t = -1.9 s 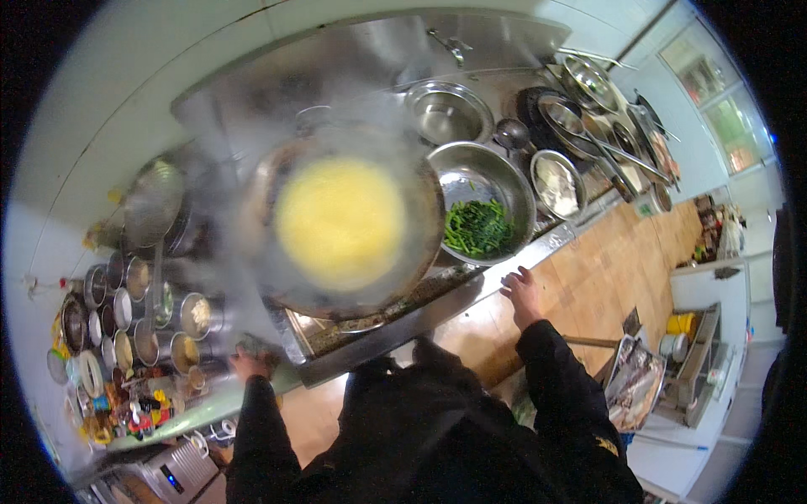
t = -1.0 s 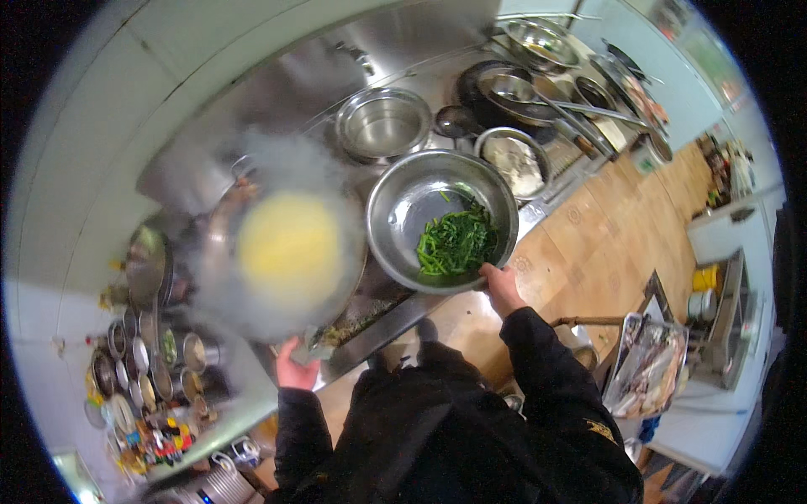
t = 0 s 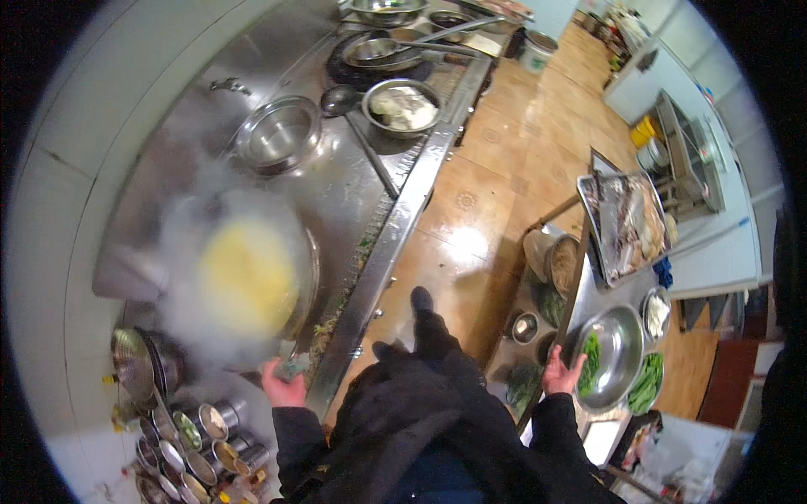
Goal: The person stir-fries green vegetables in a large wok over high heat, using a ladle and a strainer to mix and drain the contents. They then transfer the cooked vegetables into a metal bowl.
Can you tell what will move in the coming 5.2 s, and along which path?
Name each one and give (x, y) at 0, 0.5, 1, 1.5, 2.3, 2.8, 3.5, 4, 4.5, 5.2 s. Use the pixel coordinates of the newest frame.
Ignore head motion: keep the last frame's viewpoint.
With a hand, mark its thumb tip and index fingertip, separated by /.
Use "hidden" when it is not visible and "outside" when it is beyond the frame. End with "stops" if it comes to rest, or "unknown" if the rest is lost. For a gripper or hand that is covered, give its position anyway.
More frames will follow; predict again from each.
large wok: (240, 271) (245, 285) (253, 288) (254, 283) (246, 277) stops
long-handled metal ladle: (363, 141) (363, 142) (365, 132) (359, 104) (303, 143) (299, 220) (338, 316) (338, 316) hidden hidden
grey-green cloth: (291, 367) (285, 383) (300, 380) (320, 356) (317, 354) (309, 373) hidden hidden hidden hidden
medium steel bowl: (643, 384) (643, 384) (643, 384) (643, 384) (643, 384) (643, 384) (643, 384) (643, 376) (631, 382) (702, 308)
bunch of fresh leafy greens: (647, 383) (647, 383) (647, 383) (647, 383) (647, 383) (647, 383) (647, 383) (644, 372) (630, 383) (696, 309)
left hand: (282, 361)/(279, 354) (264, 379)/(267, 381) (280, 381)/(281, 385) (305, 362)/(308, 362) (299, 357)/(301, 353) (286, 365)/(293, 363) (354, 382)/(352, 381) (394, 343)/(393, 337) (428, 318)/(426, 314) (476, 315)/(476, 308)
right hand: (579, 352)/(558, 349) (400, 201)/(399, 191) (388, 171)/(393, 176) (400, 163)/(400, 165) (332, 146)/(328, 156) (393, 217)/(376, 233) (467, 290)/(462, 277) (654, 385)/(658, 391) (624, 412)/(621, 417) (689, 350)/(682, 353)

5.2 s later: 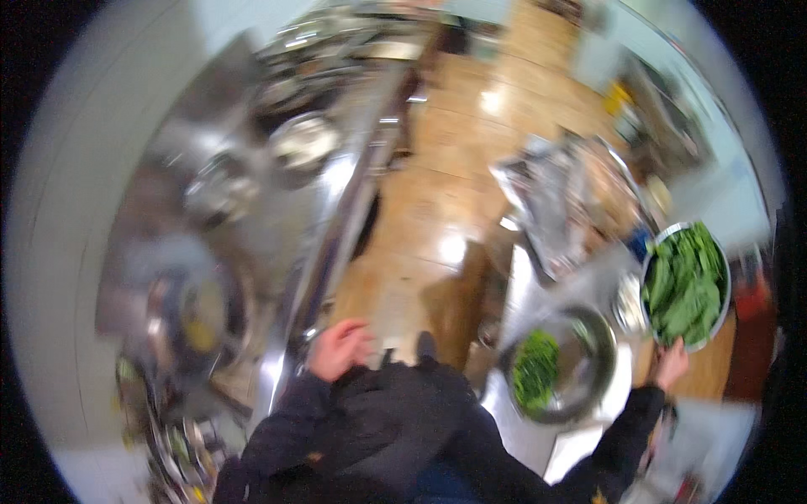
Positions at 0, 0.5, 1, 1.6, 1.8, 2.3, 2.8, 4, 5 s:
long-handled metal ladle: hidden hidden (222, 297) (229, 322) (229, 322) (229, 322) (221, 305) (185, 336) (172, 313)
medium steel bowl: (686, 286) (162, 332) (145, 339) (136, 339) (145, 363) (178, 409) (145, 384) (126, 380) (181, 436)
bunch of fresh leafy greens: (683, 286) (221, 312) (149, 338) (193, 322) stops
left hand: (360, 331)/(366, 324) (204, 364)/(198, 353) (143, 362)/(136, 358) (126, 365)/(120, 361) (138, 397)/(134, 393) (175, 445)/(172, 441) (169, 419)/(167, 421) (172, 409)/(168, 407) (207, 469)/(206, 467)
right hand: (677, 340)/(668, 345) (276, 299)/(287, 308) (238, 327)/(246, 330) (304, 330)/(309, 346) (344, 326)/(344, 337) (359, 328)/(363, 328) (240, 312)/(243, 322) (179, 387)/(171, 389) (219, 304)/(214, 292)

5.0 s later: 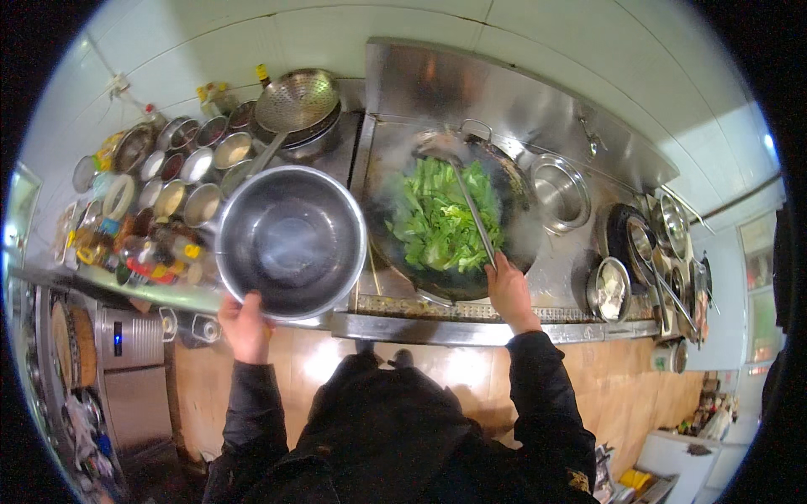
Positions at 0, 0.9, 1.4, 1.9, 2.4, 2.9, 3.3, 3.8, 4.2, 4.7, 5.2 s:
long-handled metal ladle: (469, 202) (506, 243) (528, 245) (463, 279) (518, 240) (495, 264) (473, 283) (503, 205) (469, 216) (407, 203) (328, 190)
medium steel bowl: (291, 243) (297, 327) (302, 292) (301, 293) (299, 298) (289, 324) (275, 340) (197, 353) (140, 349) (85, 327) (70, 258)
bunch of fresh leafy greens: (444, 214) (444, 221) (444, 221) (446, 217) (447, 213) (423, 216) (435, 219) (442, 203) stops
left hand: (253, 292)/(254, 287) (277, 369)/(276, 365) (286, 330)/(286, 328) (286, 331)/(285, 330) (281, 334)/(282, 333) (275, 365)/(275, 366) (267, 381)/(267, 381) (208, 392)/(209, 387) (157, 378)/(159, 375) (98, 350)/(99, 349) (71, 269)/(74, 268)
right hand: (490, 268)/(498, 254) (534, 312)/(528, 322) (538, 313)/(531, 318) (519, 352)/(520, 332) (522, 305)/(522, 299) (529, 321)/(510, 324) (518, 336)/(520, 322) (506, 282)/(505, 267) (467, 260)/(459, 266) (408, 217)/(425, 204) (315, 326)/(344, 297)

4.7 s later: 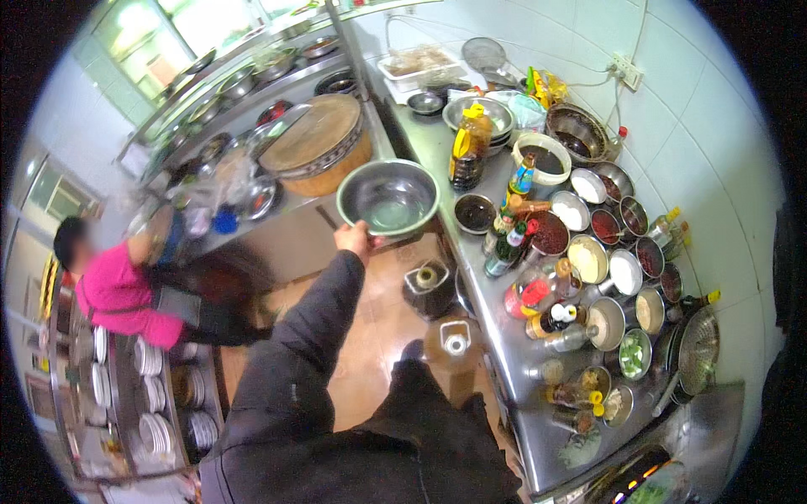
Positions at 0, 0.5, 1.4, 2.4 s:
medium steel bowl: (387, 198) (429, 104) (480, 116) hidden
bunch of fresh leafy greens: (648, 494) (648, 494) (648, 494) outside
left hand: (363, 223)/(363, 222) (415, 109)/(417, 113) (393, 322)/(397, 328) (466, 420)/(464, 419)

